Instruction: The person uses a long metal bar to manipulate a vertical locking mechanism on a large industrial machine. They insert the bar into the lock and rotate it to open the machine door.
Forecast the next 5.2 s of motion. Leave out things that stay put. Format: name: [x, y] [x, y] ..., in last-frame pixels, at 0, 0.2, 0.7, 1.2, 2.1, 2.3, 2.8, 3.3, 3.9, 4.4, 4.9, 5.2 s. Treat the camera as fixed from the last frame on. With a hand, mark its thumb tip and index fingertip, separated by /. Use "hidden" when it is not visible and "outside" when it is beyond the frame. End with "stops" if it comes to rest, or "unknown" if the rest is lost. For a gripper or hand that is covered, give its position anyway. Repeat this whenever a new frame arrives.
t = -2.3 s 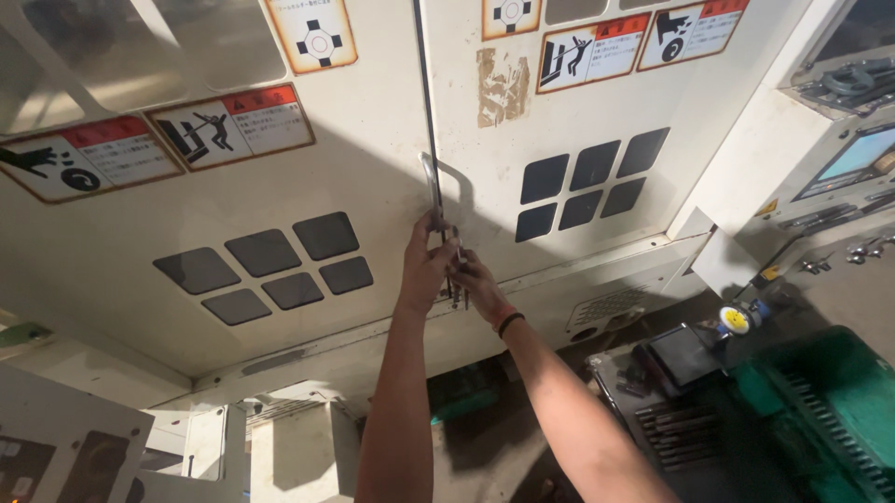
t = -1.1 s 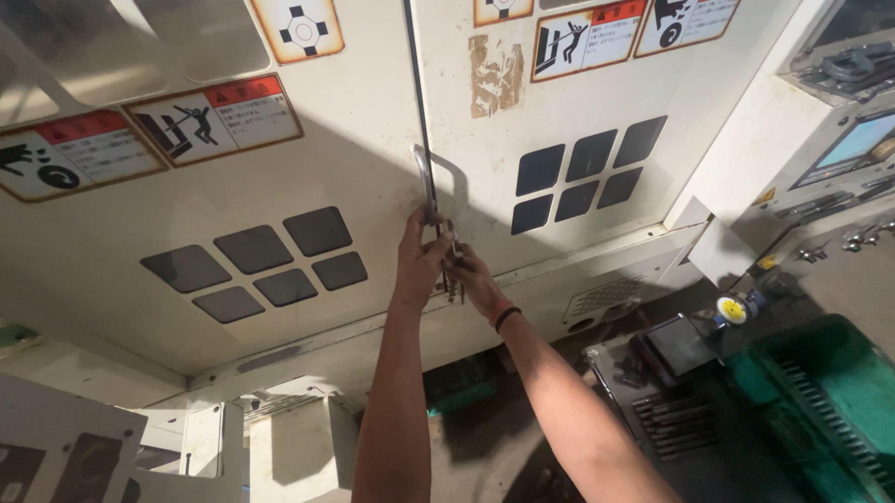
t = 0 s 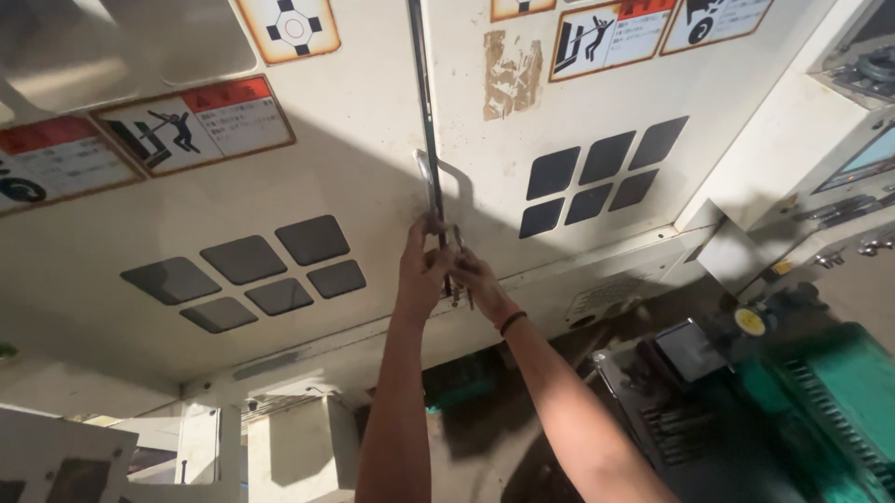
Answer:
right hand: [451, 269]/[446, 258] [450, 271]/[444, 262] [450, 272]/[448, 272] [454, 277]/[455, 268] [455, 269]/[451, 276] [452, 265]/[447, 271] [453, 270]/[450, 280] [450, 270]/[444, 274] [451, 270]/[441, 269] [450, 267]/[443, 268] [452, 270]/[447, 277] [453, 271]/[448, 279]

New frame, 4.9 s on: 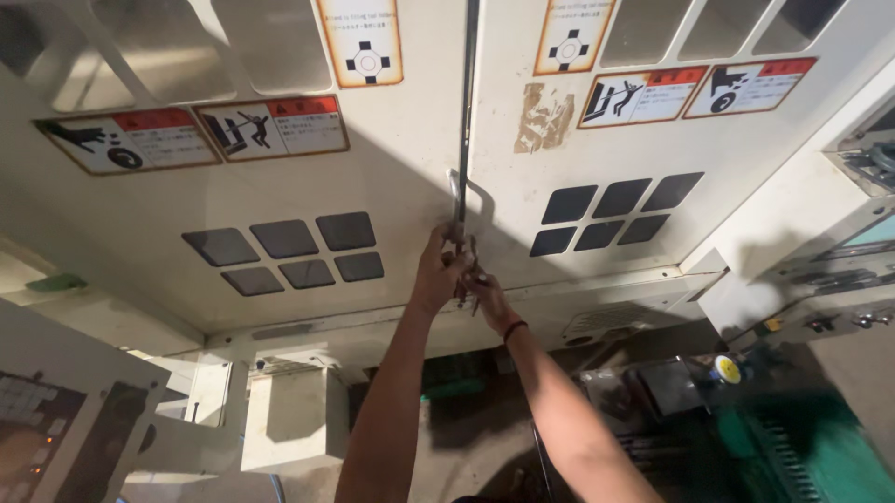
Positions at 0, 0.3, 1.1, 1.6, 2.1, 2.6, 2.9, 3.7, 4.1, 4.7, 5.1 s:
bunch of short metal rods: [471, 291] [472, 291] [472, 293] [471, 291] [470, 292] [467, 290] [471, 288] [471, 290] [475, 280] [471, 273] [471, 272]
left hand: [466, 257]/[460, 229] [467, 257]/[460, 229] [463, 255]/[458, 229] [467, 253]/[460, 228] [473, 256]/[456, 224] [457, 164]/[472, 194] [459, 165]/[468, 204] stops
right hand: [466, 276]/[459, 282] [466, 277]/[461, 284] [467, 279]/[461, 282] [465, 277]/[459, 277] [464, 276]/[460, 260] [461, 281]/[461, 280] [463, 279]/[462, 274] [465, 277]/[461, 273] [474, 260]/[474, 265] [473, 243]/[469, 251] [471, 240]/[470, 252]

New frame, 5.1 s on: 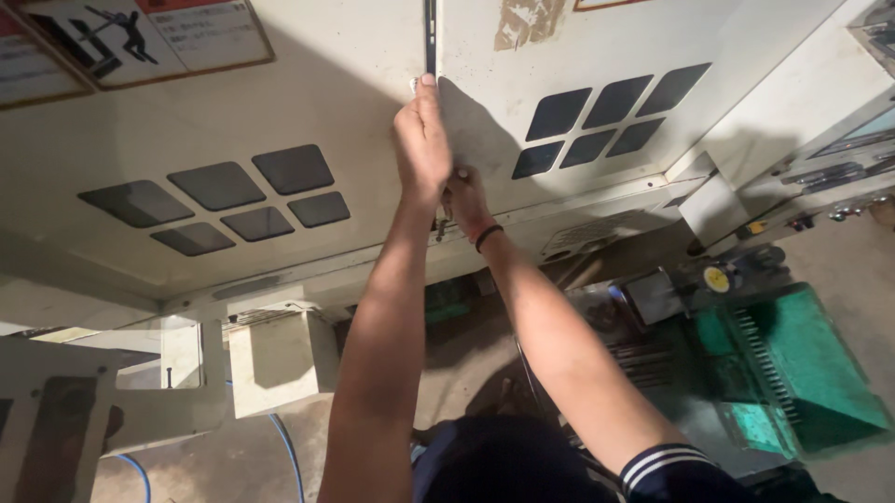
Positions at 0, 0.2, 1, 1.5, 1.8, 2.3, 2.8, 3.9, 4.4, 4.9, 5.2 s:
left hand: [424, 79]/[436, 129] [426, 79]/[437, 127] [424, 79]/[437, 128] [424, 79]/[436, 128] [422, 80]/[437, 126] [424, 80]/[437, 128] [445, 110]/[441, 142] stops

